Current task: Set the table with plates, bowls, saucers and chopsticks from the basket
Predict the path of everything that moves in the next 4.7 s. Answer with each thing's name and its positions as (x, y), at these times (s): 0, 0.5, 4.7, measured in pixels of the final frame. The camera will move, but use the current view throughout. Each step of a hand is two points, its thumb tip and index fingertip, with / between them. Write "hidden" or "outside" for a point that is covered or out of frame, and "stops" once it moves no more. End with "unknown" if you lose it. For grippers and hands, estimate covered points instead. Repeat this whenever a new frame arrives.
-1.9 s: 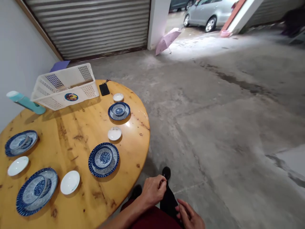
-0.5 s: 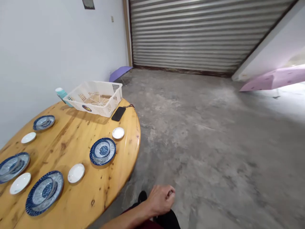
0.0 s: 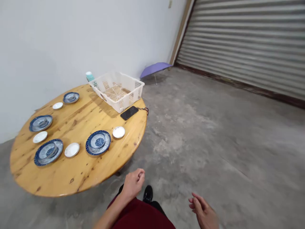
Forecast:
bunch of wooden chopsticks: (125, 90) (125, 90) (132, 113)
left hand: (142, 175)/(145, 177) (125, 155)/(128, 157) (137, 125)/(137, 124)
right hand: (193, 196)/(190, 195) (165, 148)/(164, 149) (126, 114)/(129, 119)

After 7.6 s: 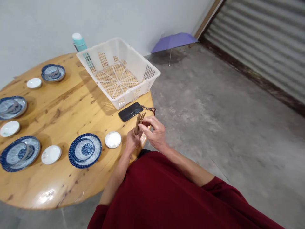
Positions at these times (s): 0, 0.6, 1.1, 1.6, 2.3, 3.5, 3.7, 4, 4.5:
bunch of wooden chopsticks: (139, 124) (133, 127) (138, 124) (121, 138) (91, 162) (111, 154) (112, 153) (114, 152) (108, 155)
right hand: (140, 124)/(140, 124) (134, 130)/(133, 129) (142, 120)/(143, 123) (124, 125)/(126, 128) (102, 119)/(110, 121) (106, 131)/(109, 130) (107, 130)/(109, 130) (107, 129)/(110, 129) (109, 125)/(113, 127)

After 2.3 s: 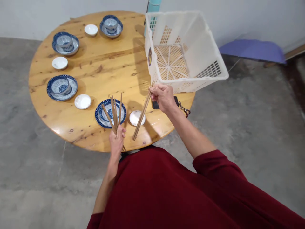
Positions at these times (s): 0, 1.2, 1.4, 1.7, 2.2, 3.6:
bunch of wooden chopsticks: (115, 121) (130, 126) (131, 125) (133, 125) (127, 125) (109, 134)
pair of wooden chopsticks: (142, 113) (137, 120) stops
left hand: (121, 125)/(124, 130) (139, 130)/(138, 132) (139, 130)/(139, 133) (140, 131)/(141, 135) (133, 130)/(133, 131) (115, 140)/(117, 143)
right hand: (147, 88)/(152, 94) (133, 103)/(138, 104) (134, 103)/(138, 103) (135, 102)/(138, 104) (139, 100)/(143, 103) (136, 117)/(138, 120)

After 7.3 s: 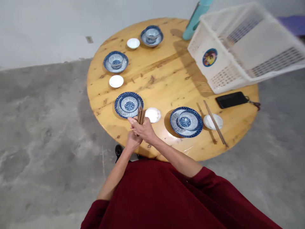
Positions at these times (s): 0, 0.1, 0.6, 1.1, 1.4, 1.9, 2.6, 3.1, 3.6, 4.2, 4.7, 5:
bunch of wooden chopsticks: (140, 121) (140, 117) (132, 121) (132, 120) (130, 121) (133, 125) (136, 125) (139, 126) (137, 123) (139, 120) (140, 119) (141, 120)
pair of wooden chopsticks: hidden hidden hidden hidden hidden hidden hidden hidden (146, 119) (152, 116) stops
left hand: (144, 130)/(138, 136) (145, 135)/(138, 139) (137, 135)/(127, 138) (135, 130)/(127, 137) (136, 132)/(128, 138) (139, 139)/(129, 144) (139, 139)/(131, 145) (141, 137)/(139, 144) (142, 132)/(143, 140) (145, 129)/(144, 134) stops
right hand: (126, 119)/(134, 128) (126, 115)/(133, 124) (117, 117)/(122, 118) (132, 120)/(133, 115) (133, 117)/(132, 113) (140, 117)/(137, 114) (142, 114)/(142, 116) (150, 112)/(150, 119) (151, 109)/(150, 114) (161, 98)/(162, 99) (156, 100)/(158, 100) (155, 99)/(158, 100)

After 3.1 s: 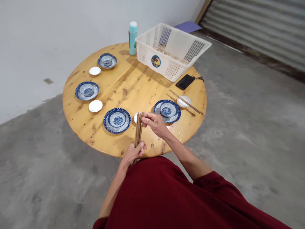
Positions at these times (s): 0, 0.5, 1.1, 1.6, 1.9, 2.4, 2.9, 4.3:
bunch of wooden chopsticks: (138, 134) (135, 132) (134, 130) (134, 129) (136, 129) (136, 127) (135, 128) (125, 135)
pair of wooden chopsticks: hidden (140, 126) (142, 122) stops
left hand: (144, 142)/(145, 150) (142, 137)/(146, 144) (143, 134)/(145, 140) (143, 132)/(144, 138) (143, 132)/(144, 138) (143, 131)/(145, 136) (140, 131)/(142, 137) (132, 139)/(135, 142)
right hand: (141, 118)/(144, 124) (141, 115)/(142, 120) (142, 104)/(143, 105) (138, 107)/(140, 107) (138, 107)/(140, 107) (139, 108)/(140, 108) (140, 106)/(142, 108) (140, 117)/(142, 119)

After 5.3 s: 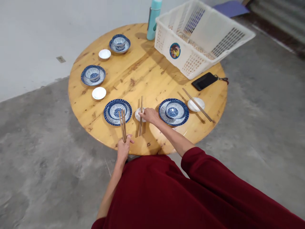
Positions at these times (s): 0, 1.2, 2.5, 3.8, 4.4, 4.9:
bunch of wooden chopsticks: (123, 128) (125, 128) (127, 131) (94, 149) (77, 163) (67, 159)
pair of wooden chopsticks: hidden hidden hidden (116, 133) (92, 152) (85, 144)
left hand: (130, 135)/(133, 140) (132, 134)/(135, 136) (135, 137)/(141, 139) (102, 147)/(110, 144) (85, 167)/(94, 167) (72, 160)/(83, 161)
right hand: (141, 113)/(144, 115) (141, 111)/(144, 114) (124, 120)/(131, 123) (117, 128)/(120, 133) (93, 135)/(101, 136) (89, 127)/(97, 128)

